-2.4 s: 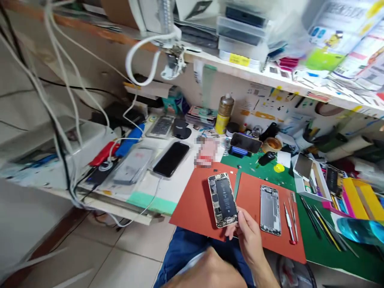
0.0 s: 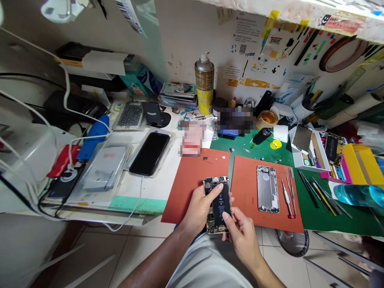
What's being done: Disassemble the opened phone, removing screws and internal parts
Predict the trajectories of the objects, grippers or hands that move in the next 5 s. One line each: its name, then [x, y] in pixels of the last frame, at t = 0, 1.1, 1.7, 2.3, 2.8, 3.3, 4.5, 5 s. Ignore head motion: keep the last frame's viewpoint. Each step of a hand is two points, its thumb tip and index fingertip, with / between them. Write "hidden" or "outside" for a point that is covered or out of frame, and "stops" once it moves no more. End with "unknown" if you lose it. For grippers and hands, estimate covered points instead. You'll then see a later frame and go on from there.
opened phone with black battery: [218, 205] [222, 207] [222, 207] [223, 206] [223, 207] [223, 207] [224, 212] [231, 207]
left hand: [224, 183]/[224, 187] [230, 186]/[230, 190] [229, 185]/[229, 189] [229, 185]/[230, 189] [229, 186]/[230, 191] [230, 186]/[229, 191] [233, 198]/[234, 193] [238, 207]/[240, 198]
right hand: [224, 214]/[222, 223] [229, 217]/[227, 226] [229, 217]/[227, 226] [230, 215]/[228, 225] [228, 217]/[227, 226] [229, 217]/[227, 227] [245, 212]/[241, 209] [245, 207]/[237, 198]

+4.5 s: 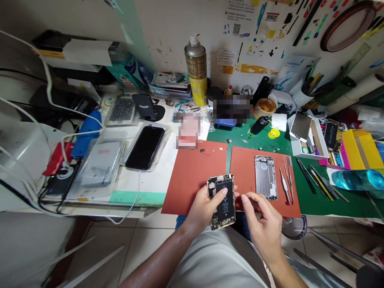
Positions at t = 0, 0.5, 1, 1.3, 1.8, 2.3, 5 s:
opened phone with black battery: [221, 202] [228, 197] [226, 196] [226, 209] [227, 213] [226, 215] [204, 185]
left hand: [229, 188]/[231, 184] [235, 196]/[237, 187] [231, 196]/[235, 186] [233, 193]/[234, 183] [237, 196]/[237, 188] [236, 197]/[237, 189] [211, 174]/[209, 164]
right hand: [242, 201]/[238, 198] [241, 196]/[233, 188] [239, 193]/[233, 194] [241, 190]/[237, 192] [240, 190]/[236, 189] [240, 190]/[235, 191] [341, 216]/[335, 226]

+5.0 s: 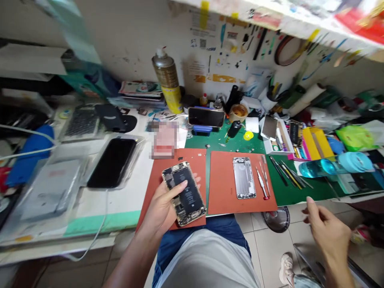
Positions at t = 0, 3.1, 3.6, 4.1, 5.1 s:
right hand: [308, 203]/[306, 213] [299, 77]/[302, 77] unknown

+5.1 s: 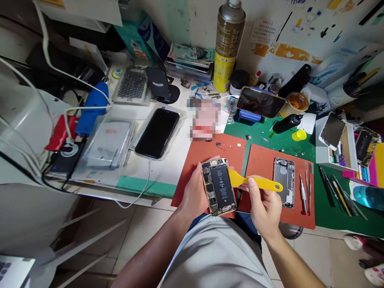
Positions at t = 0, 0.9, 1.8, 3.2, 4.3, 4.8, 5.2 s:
opened phone with black battery: [219, 186] [219, 186] [219, 187] [219, 189] [222, 183] [228, 189] [231, 195]
yellow plastic scraper: [254, 182] [248, 185] [254, 185] [255, 194] [262, 191] [254, 195] [255, 193]
left hand: [202, 161]/[217, 155] [202, 162]/[219, 157] [200, 165]/[217, 158] [198, 170]/[217, 163] [207, 157]/[220, 154] [237, 178]/[233, 166] [241, 182]/[232, 170]
right hand: [250, 184]/[245, 180] [244, 187]/[239, 183] [249, 187]/[243, 183] [248, 196]/[244, 189] [257, 195]/[255, 186] [245, 193]/[243, 204] [244, 194]/[249, 207]

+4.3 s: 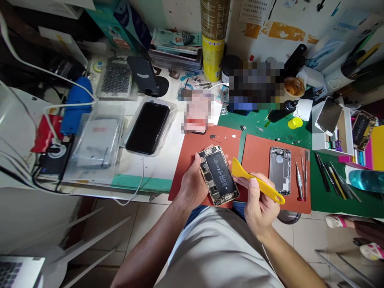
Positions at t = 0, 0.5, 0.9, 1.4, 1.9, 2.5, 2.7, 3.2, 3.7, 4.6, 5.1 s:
opened phone with black battery: [218, 175] [223, 181] [226, 186] [220, 188] [220, 187] [217, 175] [215, 175] [209, 170] [213, 173] [221, 178] [224, 178]
yellow plastic scraper: [257, 181] [250, 185] [251, 183] [247, 204] [263, 202] [265, 189] [255, 187] [254, 170] stops
metal tweezers: [304, 176] [304, 176] [304, 176] [304, 176] [304, 176] [304, 176] [304, 176] [304, 176] [305, 169] [248, 179] [250, 180]
left hand: [200, 150]/[214, 147] [231, 169]/[227, 157] [235, 173]/[226, 161] [239, 178]/[228, 174] [236, 175]/[223, 169] [227, 164]/[216, 164] [224, 163]/[216, 163] [222, 160]/[208, 158] unknown
right hand: [252, 184]/[250, 176] [239, 183]/[239, 194] [239, 184]/[245, 197] [235, 201]/[232, 204] [261, 192]/[247, 191] [256, 191]/[253, 182] [249, 190]/[246, 181] [262, 177]/[249, 190] [310, 175]/[309, 181] [264, 188]/[251, 179] [270, 192]/[254, 179]

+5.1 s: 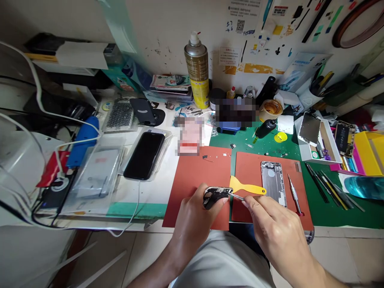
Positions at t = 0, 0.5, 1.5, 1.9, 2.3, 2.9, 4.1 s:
left hand: [223, 197]/[209, 205] [223, 196]/[209, 202] [224, 195]/[215, 195] [226, 195]/[217, 196] [227, 196]/[217, 197] [224, 193]/[216, 192] [225, 197]/[214, 202]
right hand: [261, 209]/[244, 197] [257, 207]/[242, 195] [254, 204]/[245, 196] [254, 204]/[245, 197] [255, 208]/[244, 196] [249, 207]/[241, 196] [262, 205]/[245, 196]

